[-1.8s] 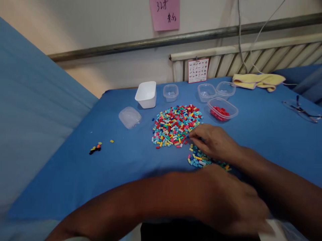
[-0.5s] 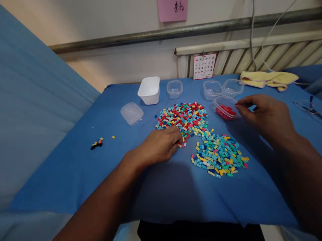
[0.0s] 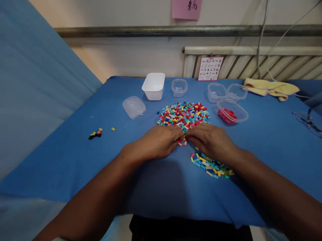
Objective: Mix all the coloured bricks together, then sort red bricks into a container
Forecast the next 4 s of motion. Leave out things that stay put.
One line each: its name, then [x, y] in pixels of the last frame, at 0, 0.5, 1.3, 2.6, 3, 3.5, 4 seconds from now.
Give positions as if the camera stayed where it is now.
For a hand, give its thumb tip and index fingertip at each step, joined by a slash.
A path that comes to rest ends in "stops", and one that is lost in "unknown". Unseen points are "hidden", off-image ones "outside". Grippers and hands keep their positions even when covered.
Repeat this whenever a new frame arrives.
small red brick: hidden hidden hidden [194, 139] [229, 110] [223, 112] hidden
left hand: [176, 142]/[180, 144] [177, 143]/[177, 143] [179, 142]/[181, 142] [198, 140]/[191, 138] [175, 118]/[173, 120] [161, 107]/[161, 112] [160, 104]/[160, 112]
right hand: [191, 139]/[187, 139] [190, 141]/[189, 143] [190, 142]/[190, 144] [198, 142]/[194, 140] [229, 115]/[226, 112] [224, 115]/[221, 114] [189, 130]/[184, 127]

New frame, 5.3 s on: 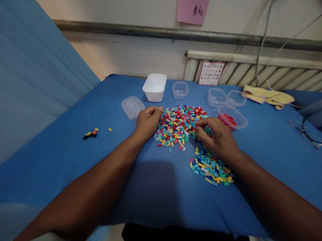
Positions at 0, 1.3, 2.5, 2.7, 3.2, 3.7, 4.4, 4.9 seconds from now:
right hand: [198, 129]/[196, 128] [215, 127]/[208, 124] [195, 144]/[194, 147] [194, 146]/[193, 148] [212, 132]/[208, 130] [213, 129]/[209, 128] [207, 137]/[201, 136] [206, 139]/[200, 139]

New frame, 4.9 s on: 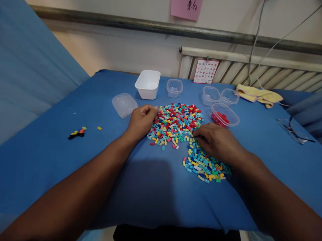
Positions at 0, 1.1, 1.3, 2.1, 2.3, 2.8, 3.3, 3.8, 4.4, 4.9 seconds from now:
small red brick: hidden hidden hidden hidden hidden [192, 132] [226, 110] hidden hidden hidden
right hand: [199, 138]/[194, 138] [201, 129]/[198, 125] [190, 134]/[190, 128] [199, 130]/[195, 129] [196, 134]/[193, 134] [197, 136]/[192, 134] [226, 114]/[224, 110] [198, 129]/[191, 120] [203, 128]/[199, 127] [203, 130]/[196, 127]

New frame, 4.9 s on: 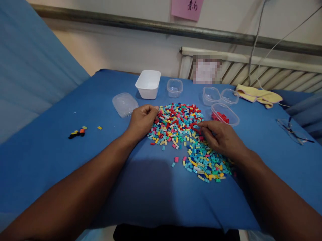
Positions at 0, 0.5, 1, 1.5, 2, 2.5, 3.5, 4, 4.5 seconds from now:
small red brick: hidden hidden [192, 126] [192, 127] [205, 119] [218, 113] hidden hidden hidden
right hand: [203, 130]/[196, 127] [197, 136]/[185, 131] [197, 129]/[193, 129] [196, 131]/[193, 132] [207, 121]/[205, 122] [218, 116]/[214, 116] [199, 126]/[194, 126] [197, 127]/[190, 127] [196, 128]/[189, 124]

